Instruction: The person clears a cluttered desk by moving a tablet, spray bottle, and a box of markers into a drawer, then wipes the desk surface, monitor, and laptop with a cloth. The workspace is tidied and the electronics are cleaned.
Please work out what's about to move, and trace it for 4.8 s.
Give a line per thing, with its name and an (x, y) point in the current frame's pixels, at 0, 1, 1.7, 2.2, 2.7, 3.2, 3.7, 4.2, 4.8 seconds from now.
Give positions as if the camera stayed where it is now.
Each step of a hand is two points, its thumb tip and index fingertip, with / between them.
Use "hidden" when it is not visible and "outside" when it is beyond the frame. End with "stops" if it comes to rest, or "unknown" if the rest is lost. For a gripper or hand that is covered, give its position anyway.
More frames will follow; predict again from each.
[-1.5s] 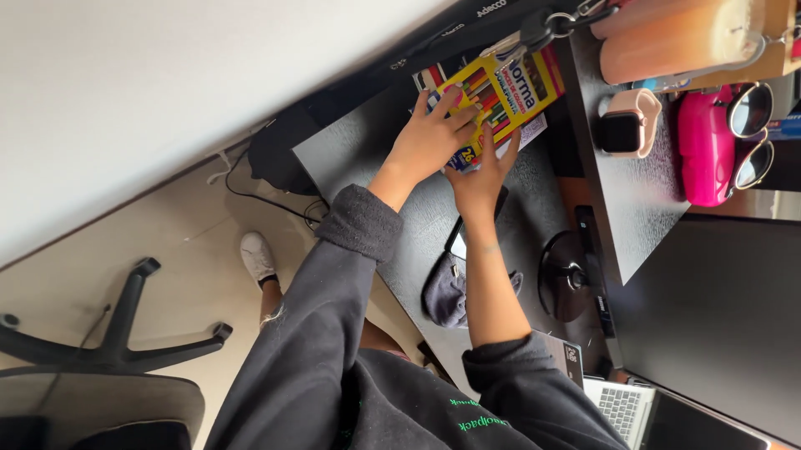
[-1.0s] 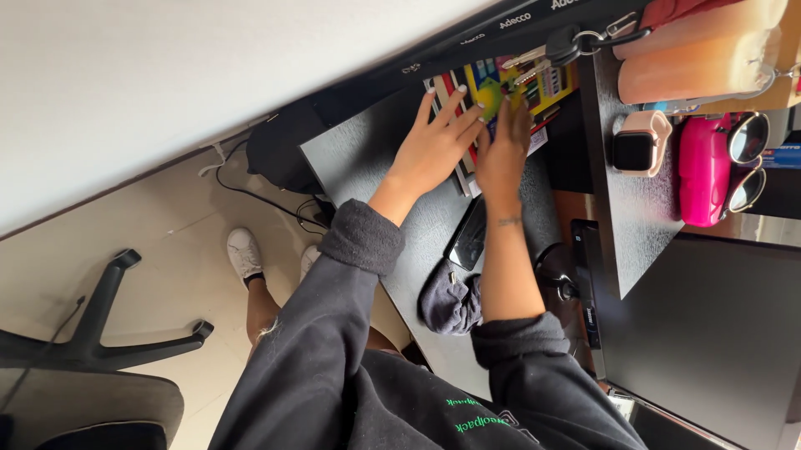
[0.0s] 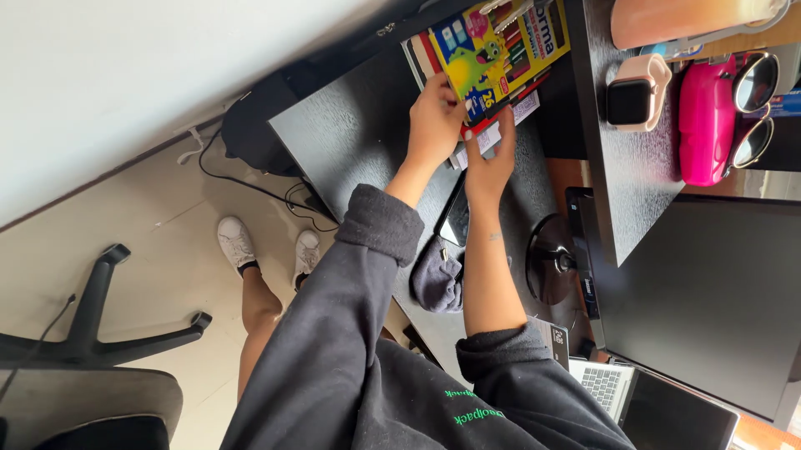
yellow colored pencil box: (498, 55) (487, 60) (492, 63) (486, 62) (477, 65) stops
black smartphone: (456, 215) (456, 215) (456, 215) (456, 215) (485, 196) (501, 98) (511, 39) stops
gray-purple cloth: (437, 278) (437, 278) (437, 278) (437, 278) (437, 278) (437, 278) (437, 278) (461, 250) (422, 201)
left hand: (463, 102)/(456, 79) (470, 109)/(464, 90) (464, 115)/(458, 85) (457, 128)/(434, 90) (460, 214)/(457, 195) (446, 164)/(444, 139) (427, 180)/(428, 155) (368, 230)/(372, 208) (357, 230)/(363, 213)
right hand: (471, 136)/(509, 110) (480, 124)/(495, 89) (459, 137)/(491, 102) (468, 168)/(510, 144) (454, 216)/(496, 204) (472, 134)/(484, 124) (489, 86)/(521, 64) (409, 223)/(421, 201) (353, 246)/(350, 225)

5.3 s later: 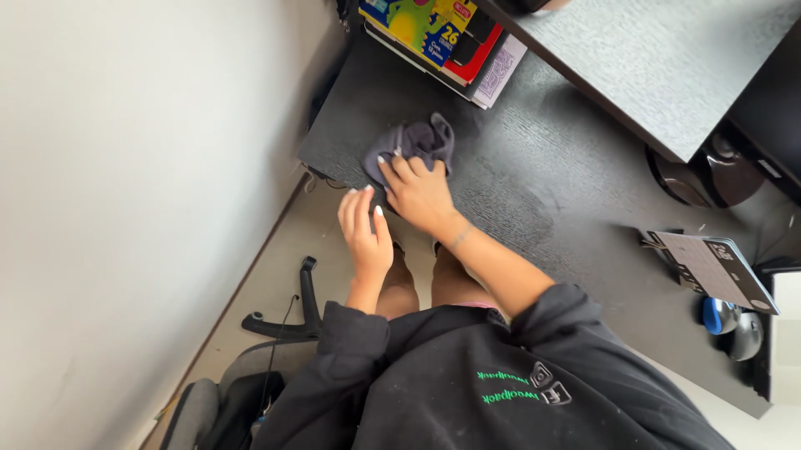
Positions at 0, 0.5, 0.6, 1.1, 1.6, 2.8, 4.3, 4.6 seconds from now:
gray-purple cloth: (413, 148) (428, 115) (436, 136) (446, 145) (466, 145) (447, 144) (566, 156) (616, 167)
left hand: (379, 206)/(373, 189) (389, 165)/(349, 140) (391, 164)/(350, 139) (403, 180)/(358, 136) (406, 195)/(358, 135) (410, 200)/(352, 136) (563, 238)/(552, 195) (583, 239)/(573, 197)
right hand: (389, 182)/(382, 156) (397, 145)/(390, 119) (402, 159)/(396, 135) (416, 177)/(412, 154) (406, 150)/(392, 130) (426, 181)/(415, 169) (535, 137)/(547, 115) (590, 136)/(619, 110)

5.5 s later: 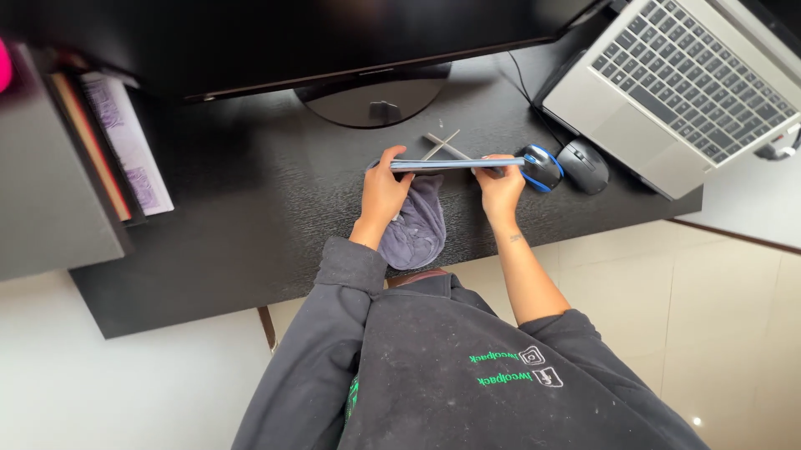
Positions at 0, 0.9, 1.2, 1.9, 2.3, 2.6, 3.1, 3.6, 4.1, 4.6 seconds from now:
gray-purple cloth: (416, 228) (416, 228) (416, 228) (306, 163) (286, 130) (395, 129) (386, 129) (484, 217) (458, 205) outside
desk calendar: (451, 162) (134, 288) (114, 298) (109, 312) stops
black computer monitor: (357, 37) (357, 37) (357, 37) (357, 37) (357, 37) (357, 37) (357, 37) (357, 37) (357, 37) outside
left hand: (412, 178)/(402, 150) (142, 312)/(101, 315) (145, 319)/(64, 347) (307, 224)/(279, 203) (308, 230)/(281, 207) (306, 227)/(286, 204) (305, 227)/(286, 203) (341, 224)/(327, 199) (475, 164)/(475, 131) outside
right hand: (473, 171)/(489, 159) (175, 257)/(170, 233) (240, 242)/(228, 223) (283, 191)/(268, 169) (293, 155)/(280, 131) (385, 113)/(383, 90) (359, 143)/(354, 121) (473, 208)/(476, 199) (446, 233)/(444, 215) outside

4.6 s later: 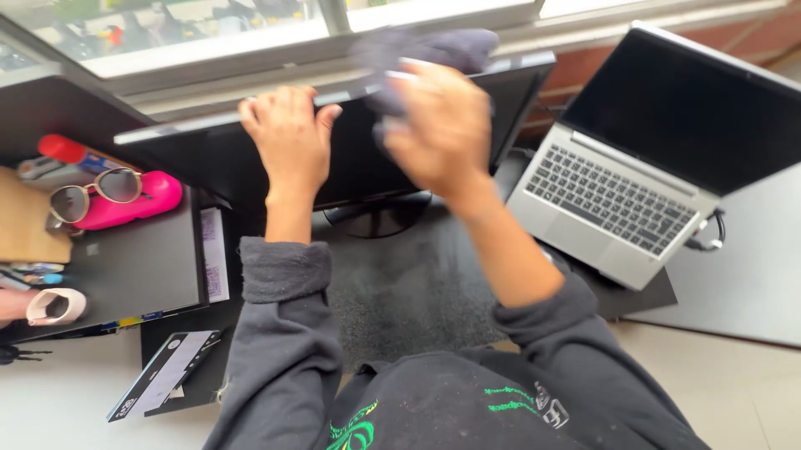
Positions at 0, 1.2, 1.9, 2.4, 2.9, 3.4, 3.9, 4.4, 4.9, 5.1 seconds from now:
gray-purple cloth: (423, 63) (433, 180) (279, 225) (498, 163) (530, 151) (436, 176) (406, 230) (416, 225) (436, 257) (444, 238)
black computer monitor: (344, 144) (339, 219) (272, 197) (303, 169) (343, 159) (385, 157) (408, 163) (424, 171) (366, 170) (359, 173)
left hand: (332, 103)/(308, 98) (349, 229)/(336, 219) (305, 188)/(313, 189) (314, 182)/(320, 183) (334, 163)/(333, 166) (363, 171)/(335, 157) (366, 169)/(337, 157) (400, 185)/(362, 150) (384, 227)/(419, 215) (375, 214)/(415, 208)
right hand: (400, 122)/(405, 88) (411, 181)/(403, 195) (260, 243)/(246, 252) (483, 177)/(463, 180) (520, 155)/(511, 165) (427, 200)/(429, 191) (368, 244)/(361, 227) (432, 221)/(442, 204) (391, 285)/(412, 257) (416, 255)/(430, 237)

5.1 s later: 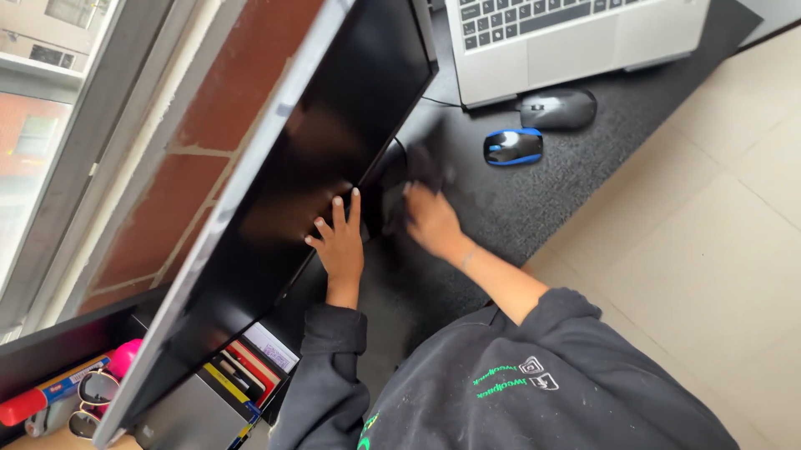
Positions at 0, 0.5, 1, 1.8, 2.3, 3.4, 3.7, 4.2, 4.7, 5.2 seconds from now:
gray-purple cloth: (419, 181) (410, 152) (435, 256) (426, 232) (421, 277) (346, 367) (346, 367) (474, 283) (713, 180) (581, 79)
black computer monitor: (269, 212) (285, 189) (243, 201) (271, 176) stops
blue and black mouse: (513, 148) (513, 148) (508, 142) (438, 252) (442, 221) (191, 444) stops
dark gray wired mouse: (558, 110) (558, 110) (558, 110) (558, 110) (558, 110) (558, 110) (558, 110) (558, 110) (545, 119) (501, 152)
left hand: (330, 223)/(358, 189) (339, 208)/(362, 184) (335, 202)/(349, 175) (450, 289)/(447, 283) (424, 307)/(419, 297) (334, 397)/(330, 374) (373, 360)/(367, 344) (466, 283)/(461, 263) (561, 131)/(571, 93) (504, 143)/(511, 120)
right hand: (405, 220)/(403, 195) (384, 191)/(383, 176) (478, 201)/(463, 177) (437, 272)/(418, 254) (430, 237)/(433, 201) outside/(180, 426) (389, 316)/(372, 292) (512, 253)/(498, 245) (704, 180)/(691, 162) (526, 172)/(505, 139)

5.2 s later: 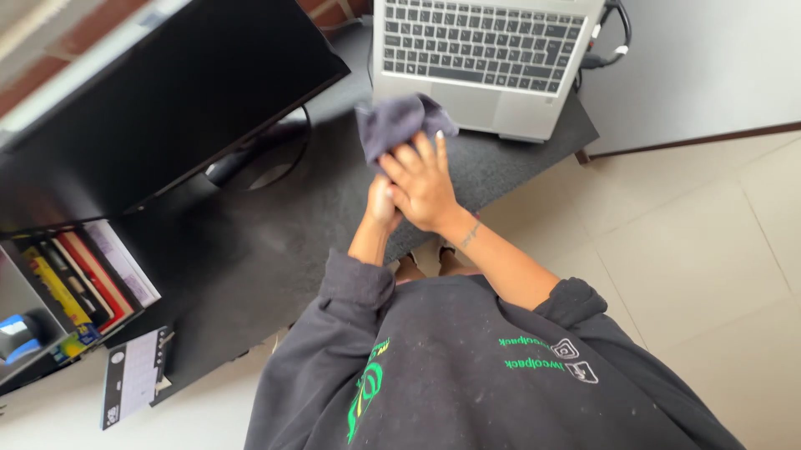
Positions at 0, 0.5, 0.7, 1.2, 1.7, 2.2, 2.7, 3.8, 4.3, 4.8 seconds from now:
gray-purple cloth: (400, 127) (405, 144) (401, 170) (421, 177) (581, 218) (494, 158) (553, 48) outside outside outside
dark gray wired mouse: (395, 162) (333, 179) (327, 183) (343, 197) (369, 190) (350, 177) stops
left hand: (392, 155)/(407, 139) (348, 197)/(337, 159) (336, 202)/(331, 166) (343, 214)/(350, 185) (364, 206)/(377, 176) (396, 175)/(392, 142) (398, 102)/(366, 97) (384, 84)/(363, 89) (391, 90)/(368, 94) (389, 90)/(366, 93)
right hand: (389, 183)/(382, 152) (412, 175)/(415, 157) (397, 217)/(394, 187) (409, 164)/(415, 137) (561, 187)/(568, 185) (471, 172)/(479, 152) (506, 96)/(519, 51) outside outside outside

